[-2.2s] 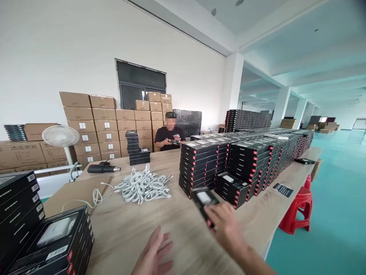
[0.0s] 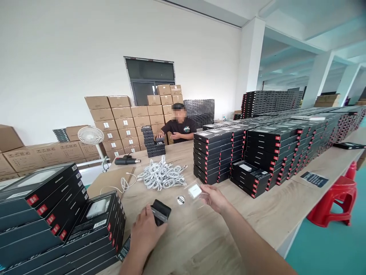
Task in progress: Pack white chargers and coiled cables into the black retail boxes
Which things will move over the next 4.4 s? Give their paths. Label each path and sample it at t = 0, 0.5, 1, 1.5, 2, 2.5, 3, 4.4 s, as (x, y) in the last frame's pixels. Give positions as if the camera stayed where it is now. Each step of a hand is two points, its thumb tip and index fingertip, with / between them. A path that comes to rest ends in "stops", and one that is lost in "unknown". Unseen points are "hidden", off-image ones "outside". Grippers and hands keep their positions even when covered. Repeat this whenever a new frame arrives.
white charger in clear plastic tray: (190, 194) (180, 234) (177, 236) (179, 239) stops
coiled white cable: hidden hidden hidden (170, 210) (175, 206) (170, 202) (166, 206) (166, 209)
left hand: (162, 223)/(149, 205) (177, 234)/(183, 222) (173, 226)/(173, 214) (168, 208)/(169, 217) (173, 210)/(176, 215) (173, 208)/(174, 220) (166, 204)/(166, 219) (167, 206)/(169, 213)
right hand: (198, 187)/(199, 192) (183, 188)/(185, 188) unknown

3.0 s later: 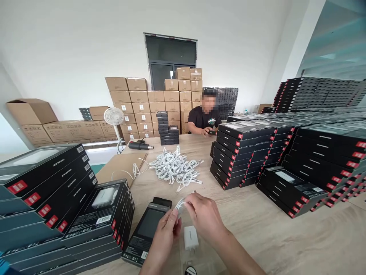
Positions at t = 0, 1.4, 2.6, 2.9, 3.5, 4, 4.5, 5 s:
white charger in clear plastic tray: (191, 247) (191, 247) (192, 249) (201, 232) (198, 220) (191, 219) (187, 232) (184, 228)
coiled white cable: (178, 208) (178, 212) (210, 260) (210, 248) (206, 241) (197, 237) (193, 254) (192, 250)
left hand: (179, 207)/(177, 223) (180, 210)/(182, 216) (191, 268)/(181, 271) (200, 242)/(196, 239) (205, 236)/(201, 233) (198, 235)/(192, 226) (191, 236)/(190, 213) (185, 227)/(178, 205)
right hand: (186, 202)/(185, 206) (192, 194)/(191, 197) (219, 251)/(216, 242) (219, 243)/(216, 235) (215, 235)/(210, 213) (202, 236)/(198, 220) (200, 251)/(189, 234) (202, 225)/(198, 218)

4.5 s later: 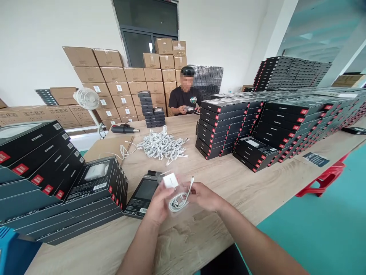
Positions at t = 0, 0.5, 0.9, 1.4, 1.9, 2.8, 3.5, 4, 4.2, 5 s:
black retail box with window: (143, 196) (143, 196) (143, 196) (143, 196) (143, 196) (143, 196) (143, 196) (151, 195) (151, 197) (172, 196)
white charger in clear plastic tray: (174, 192) (172, 189) (169, 189) (168, 190) (165, 191) (166, 193) (167, 194) (190, 180) (195, 172) (188, 177)
coiled white cable: (179, 202) (179, 199) (176, 199) (178, 200) (176, 200) (172, 202) (171, 205) (187, 189) (189, 180) (180, 188)
left hand: (177, 190)/(176, 176) (172, 184)/(166, 172) (171, 184)/(165, 174) (172, 188)/(165, 176) (166, 189)/(162, 178) (167, 189)/(166, 178) (164, 191)/(166, 182) (162, 185)/(152, 173) (162, 195)/(157, 176) (178, 204)/(178, 168)
right hand: (184, 199)/(176, 190) (186, 183)/(183, 178) (181, 180)/(175, 177) (179, 179)/(176, 182) (178, 182)/(169, 180) (178, 185)/(169, 178) (184, 174)/(181, 163) (200, 171)/(201, 165) (208, 169)/(210, 162) (208, 173)/(200, 162)

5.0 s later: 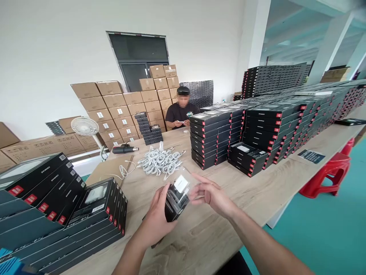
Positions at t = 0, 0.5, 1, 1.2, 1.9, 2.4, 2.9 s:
white charger in clear plastic tray: (180, 189) (168, 186) (156, 193) (160, 197) (167, 214) (167, 215) (167, 217)
left hand: (174, 218)/(171, 182) (178, 211)/(154, 188) (156, 202)/(135, 181) (155, 204)/(150, 185) (151, 212)/(155, 210) (153, 206)/(161, 203) (156, 213)/(160, 207)
right hand: (197, 184)/(192, 173) (176, 190)/(169, 181) (167, 186)/(165, 188) (166, 184)/(166, 184) (177, 199)/(174, 198) (174, 199)/(169, 201) (178, 203)/(172, 204)

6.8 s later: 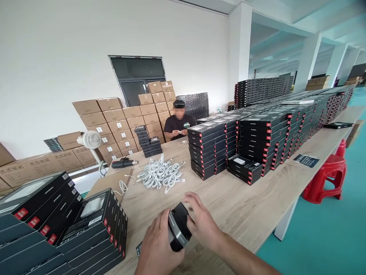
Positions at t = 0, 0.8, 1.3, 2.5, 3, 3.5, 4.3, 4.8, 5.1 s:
black retail box with window: (170, 231) (142, 239) (138, 243) stops
white charger in clear plastic tray: hidden (190, 223) (176, 229) (179, 244) stops
coiled white cable: hidden hidden (168, 187) (169, 213) (166, 210) (162, 214) (156, 213) (158, 215) (157, 220)
right hand: (190, 222)/(180, 207) (188, 199)/(192, 203) (173, 188)/(170, 189) (172, 199)/(173, 198) (173, 197)/(173, 202) (162, 205)/(164, 212) (164, 203)/(165, 206) (165, 203)/(166, 207) (164, 209)/(163, 211)

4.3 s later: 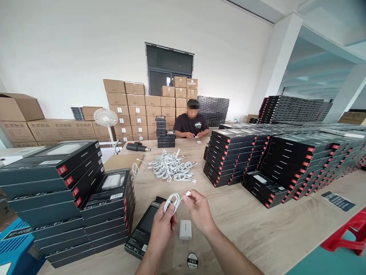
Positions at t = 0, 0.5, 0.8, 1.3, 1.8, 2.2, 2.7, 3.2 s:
coiled white cable: (173, 203) (175, 206) (175, 211) (175, 207) (174, 208) (175, 215) (173, 223) (173, 221)
left hand: (176, 203)/(176, 210) (181, 207)/(182, 207) (179, 210)/(182, 210) (178, 209)/(177, 214) (176, 205)/(177, 211) (179, 209)/(179, 214) (181, 216)/(180, 219) (177, 215)/(177, 221)
right hand: (183, 196)/(182, 200) (185, 196)/(185, 201) (183, 202)/(181, 204) (183, 201)/(185, 196) (187, 204)/(184, 209) (185, 208)/(184, 215) (177, 215)/(176, 218) (171, 200)/(172, 202)

